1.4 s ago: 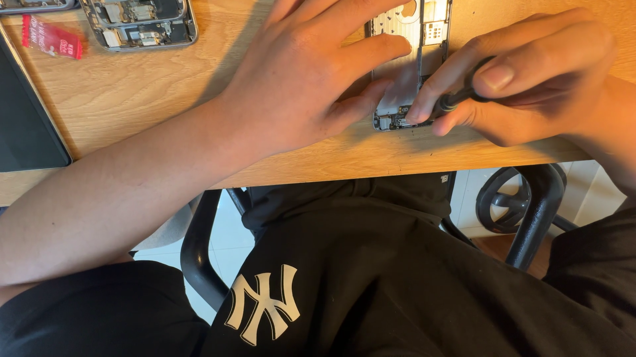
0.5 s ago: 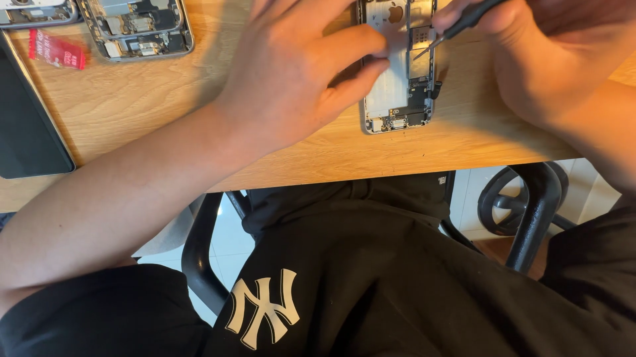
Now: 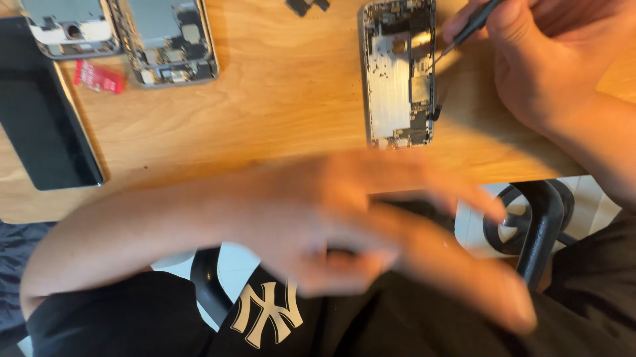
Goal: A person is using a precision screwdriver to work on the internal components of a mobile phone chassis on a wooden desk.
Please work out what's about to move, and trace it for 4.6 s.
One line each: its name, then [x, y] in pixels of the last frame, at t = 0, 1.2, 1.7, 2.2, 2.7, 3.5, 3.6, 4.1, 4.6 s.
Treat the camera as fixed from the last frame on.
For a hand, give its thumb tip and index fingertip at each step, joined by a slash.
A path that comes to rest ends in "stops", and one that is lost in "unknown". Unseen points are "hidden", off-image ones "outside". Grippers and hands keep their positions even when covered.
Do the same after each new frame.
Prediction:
black precision screwdriver: hidden [451, 14] outside [477, 21] [486, 24] [488, 30] [491, 45] [434, 124] [429, 132]
left hand: [397, 210]/[465, 251] [338, 71]/[371, 34] [370, 72]/[372, 21] [386, 59]/[374, 55] [382, 59]/[377, 60] [375, 77]/[381, 55] [375, 77]/[384, 60] [380, 95]/[388, 71] [382, 92]/[390, 74]

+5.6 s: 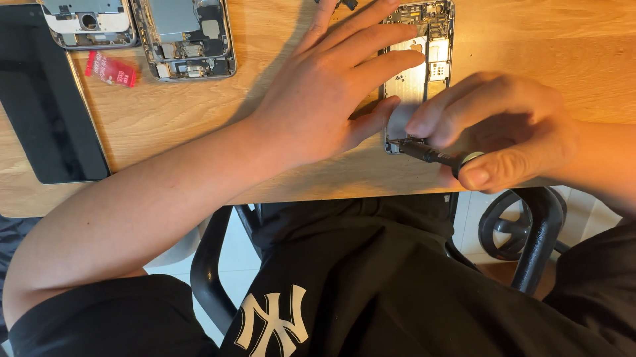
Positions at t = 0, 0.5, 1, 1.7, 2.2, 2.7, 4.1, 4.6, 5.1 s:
black precision screwdriver: [439, 158] [439, 166] [470, 20] [483, 18] [488, 19] [489, 20] [454, 138] [445, 160] [459, 161]
left hand: [394, 96]/[417, 66] [396, 100]/[422, 58] [398, 93]/[394, 31] [403, 79]/[400, 55] [411, 73]/[401, 69] [411, 73]/[403, 70] [393, 111]/[403, 75] [394, 107]/[406, 70] [392, 112]/[408, 63]
right hand: [460, 193]/[455, 148] [455, 193]/[411, 156] [449, 25]/[450, 46] [450, 37]/outside [459, 31]/[468, 26] [461, 31]/[471, 20] [491, 153]/[419, 137] [480, 195]/[449, 146] [472, 193]/[467, 170]

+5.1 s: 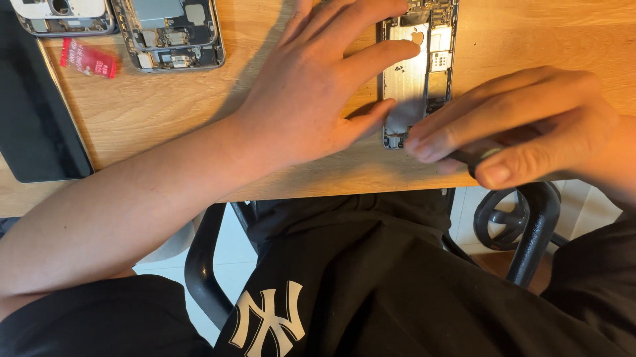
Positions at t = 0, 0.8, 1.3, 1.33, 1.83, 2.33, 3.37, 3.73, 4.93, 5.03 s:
black precision screwdriver: [463, 156] [460, 110] [468, 19] [468, 19] [505, 39] [497, 41] [496, 48] [499, 58] [464, 111] [463, 112]
left hand: [392, 103]/[411, 51] [395, 100]/[412, 38] [395, 94]/[397, 31] [395, 94]/[398, 31] [405, 74]/[390, 67] [407, 72]/[394, 71] [408, 83]/[398, 80] [400, 110]/[410, 51] [380, 118]/[400, 68] [380, 118]/[401, 68]
right hand: [476, 189]/[473, 165] [439, 137]/[454, 126] [435, 35]/[450, 44] [433, 34]/[453, 31] [474, 29]/outside [457, 29]/[462, 52] [475, 43]/[455, 49] [529, 36]/[456, 66] [434, 144]/[460, 109] [432, 144]/[442, 114]

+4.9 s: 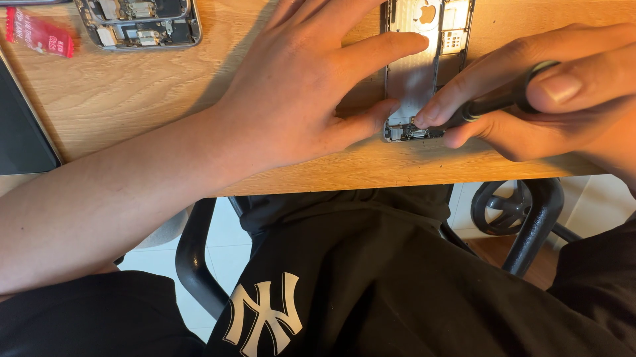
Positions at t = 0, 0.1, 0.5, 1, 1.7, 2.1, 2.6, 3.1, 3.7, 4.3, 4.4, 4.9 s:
black precision screwdriver: [485, 103] [483, 105] [476, 121] [481, 168] [489, 195] [495, 184] [494, 108] outside outside outside outside outside
left hand: [386, 108]/[412, 50] [386, 108]/[413, 51] [392, 101]/[414, 50] [394, 97]/[417, 45] [400, 101]/[428, 22] [405, 99]/[430, 9] [399, 104]/[434, 5] [400, 101]/outside [422, 61]/[419, 39] [426, 60]/[419, 46] [427, 57]/[418, 51] [423, 50]/[417, 50]
right hand: [447, 140]/[480, 101] [445, 140]/[458, 106] [448, 161]/[474, 125] [512, 221]/[448, 158] [500, 229]/[483, 210] [514, 227]/[462, 169] [466, 145]/[524, 116] [440, 2]/[447, 21] outside outside outside outside

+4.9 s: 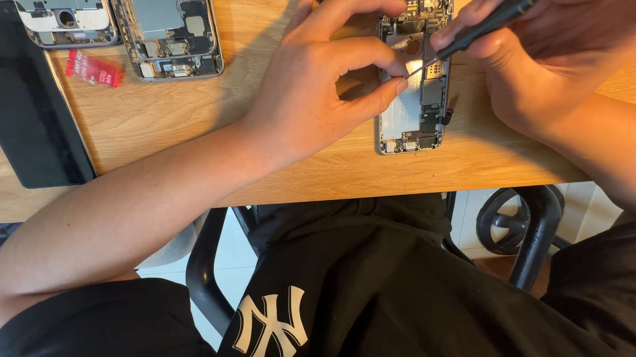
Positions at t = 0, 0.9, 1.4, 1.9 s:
black precision screwdriver: [482, 29] [486, 33] [469, 61] [463, 58]
left hand: [402, 79]/[397, 80] [400, 80]/[398, 82] [391, 68]/[394, 58] [390, 90]/[400, 81]
right hand: [478, 31]/[475, 25] [475, 37]/[468, 33] [442, 69]/[483, 36] [426, 63]/[452, 65]

